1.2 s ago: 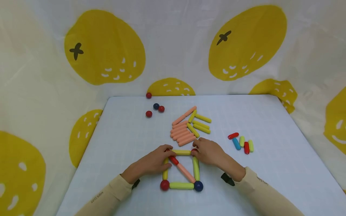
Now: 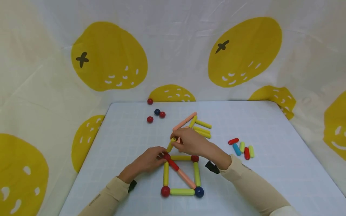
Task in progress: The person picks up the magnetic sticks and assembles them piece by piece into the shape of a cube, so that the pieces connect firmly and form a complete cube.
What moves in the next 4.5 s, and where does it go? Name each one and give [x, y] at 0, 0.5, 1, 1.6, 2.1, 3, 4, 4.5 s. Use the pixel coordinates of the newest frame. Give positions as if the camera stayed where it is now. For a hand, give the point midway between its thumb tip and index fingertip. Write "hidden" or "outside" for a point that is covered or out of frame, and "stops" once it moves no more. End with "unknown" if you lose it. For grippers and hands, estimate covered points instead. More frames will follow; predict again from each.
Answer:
long yellow magnetic stick: [171, 145] [165, 150] stops
red magnetic ball: [162, 115] [162, 115] [162, 115] [162, 115] [162, 115] [165, 125] [164, 145] [164, 145]
right hand: [171, 144] [162, 152] [168, 141] [165, 117] [161, 117] [162, 129] [173, 145] [184, 151]

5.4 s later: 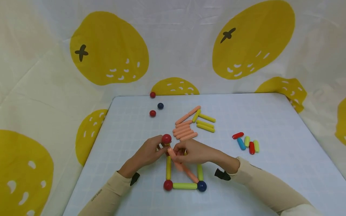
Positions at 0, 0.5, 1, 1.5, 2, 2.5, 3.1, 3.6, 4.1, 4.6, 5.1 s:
long pink magnetic stick: [175, 158] [169, 160] [166, 156] [166, 156] [166, 155] stops
red magnetic ball: [152, 113] [152, 113] [152, 113] [152, 113] [152, 113] [152, 113] [151, 113] [158, 116] [168, 121] [166, 171] [165, 174]
left hand: [169, 148] [167, 148] [167, 140] [167, 148] stops
right hand: [173, 162] [169, 160] [167, 156] [166, 155] [179, 143] [168, 121] [149, 114] [156, 118] [167, 125] [164, 177] [163, 180]

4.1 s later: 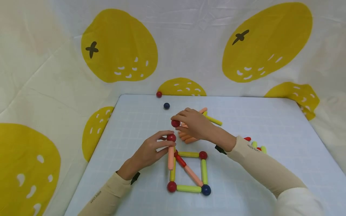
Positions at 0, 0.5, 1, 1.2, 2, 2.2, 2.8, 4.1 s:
magnetic stick frame with ball corners: [189, 172] [189, 172] [189, 172] [189, 172] [191, 173] [193, 169] [197, 165] [201, 169]
red magnetic ball: [171, 138] [171, 138] [172, 138] [173, 139] [172, 139] [170, 142] [171, 148] hidden
long pink magnetic stick: [171, 157] [171, 155] [171, 155] [172, 155] [174, 157] [175, 160] [182, 167] [184, 155]
red magnetic ball: [176, 122] [173, 174] [171, 177] [171, 177] [177, 176] [179, 178] [192, 185] [199, 165]
long yellow magnetic stick: [213, 131] [213, 131] [213, 131] [213, 131] [213, 131] [213, 131] [213, 131] [209, 140]
left hand: [172, 150] [172, 149] [173, 151] [174, 153] [175, 154] [175, 156] [181, 164] [180, 153]
right hand: [173, 126] [170, 179] [169, 182] [169, 181] [194, 193] [199, 187] [207, 177] [207, 145]

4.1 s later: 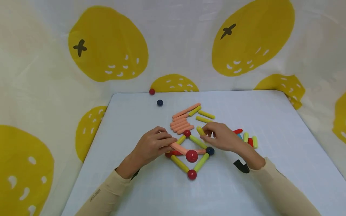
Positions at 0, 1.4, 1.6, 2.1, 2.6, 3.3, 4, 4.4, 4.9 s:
long pink magnetic stick: [178, 148] [182, 153] [182, 153] [182, 152] [186, 152] [185, 150] [185, 150] [186, 149] [187, 147]
red magnetic ball: [192, 156] [196, 163] [196, 163] [197, 161] [204, 156] [204, 155] [204, 155] [205, 154] [206, 149]
long yellow magnetic stick: [202, 132] [193, 172] [193, 171] [195, 169] [202, 165] [201, 164] [201, 165] [201, 162] [202, 159]
short red magnetic stick: [238, 131] [238, 131] [238, 131] [238, 131] [238, 131] [219, 128] [182, 146] [184, 181] [196, 177]
left hand: [174, 146] [176, 152] [176, 152] [174, 152] [178, 154] [170, 150] stops
right hand: [200, 138] [193, 171] [200, 155] [202, 148] [214, 132] [218, 132] [181, 149] [182, 183] [195, 181]

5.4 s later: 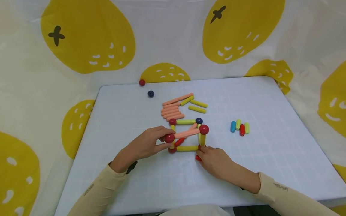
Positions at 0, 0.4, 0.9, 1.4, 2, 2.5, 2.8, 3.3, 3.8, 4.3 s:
short red magnetic stick: [198, 158] [195, 149] [184, 142] [184, 143] [186, 142] stops
long yellow magnetic stick: [197, 109] [197, 109] [197, 109] [197, 109] [197, 109] [197, 109] [205, 109] [206, 147] [197, 145] [196, 144]
left hand: [172, 143] [177, 141] [178, 142] [181, 142] [183, 142] stops
right hand: [198, 160] [193, 153] [185, 149] [185, 150] [210, 112] [201, 112] [210, 113] [208, 149] [203, 150] [201, 150]

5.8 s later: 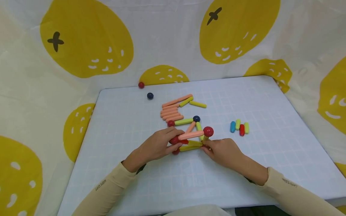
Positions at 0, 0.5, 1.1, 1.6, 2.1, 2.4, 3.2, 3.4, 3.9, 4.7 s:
magnetic stick frame with ball corners: [187, 134] [186, 134] [187, 133] [190, 130] [189, 130] [189, 130] [190, 136] [191, 139] [192, 141] [192, 141]
long yellow magnetic stick: hidden hidden hidden hidden [186, 147] [187, 147] [196, 154] [201, 155] [205, 157] [205, 158]
red magnetic ball: [174, 140] [174, 141] [181, 143] [189, 142] [188, 139] [188, 139] [199, 147] [204, 149] [208, 150] [208, 151]
long pink magnetic stick: [191, 135] [191, 135] [196, 131] [202, 128] [201, 126] [200, 128] [205, 132] [208, 132] stops
red magnetic ball: [208, 131] [207, 129] [208, 123] [212, 118] stops
long yellow magnetic stick: [205, 139] [205, 138] [206, 132] [209, 127] [209, 126] [209, 126] hidden hidden hidden hidden
short red magnetic stick: [184, 142] [184, 142] [188, 141] [192, 139] [195, 137] [196, 137] hidden hidden hidden hidden
long yellow magnetic stick: [195, 144] [195, 143] [197, 139] [203, 135] [202, 134] [202, 134] hidden hidden hidden hidden
left hand: [182, 142] [182, 143] [189, 147] [195, 146] [192, 143] [176, 137] [173, 144] [174, 148] [174, 135] [174, 125]
right hand: [204, 151] [204, 148] [205, 140] [208, 134] [206, 130] stops

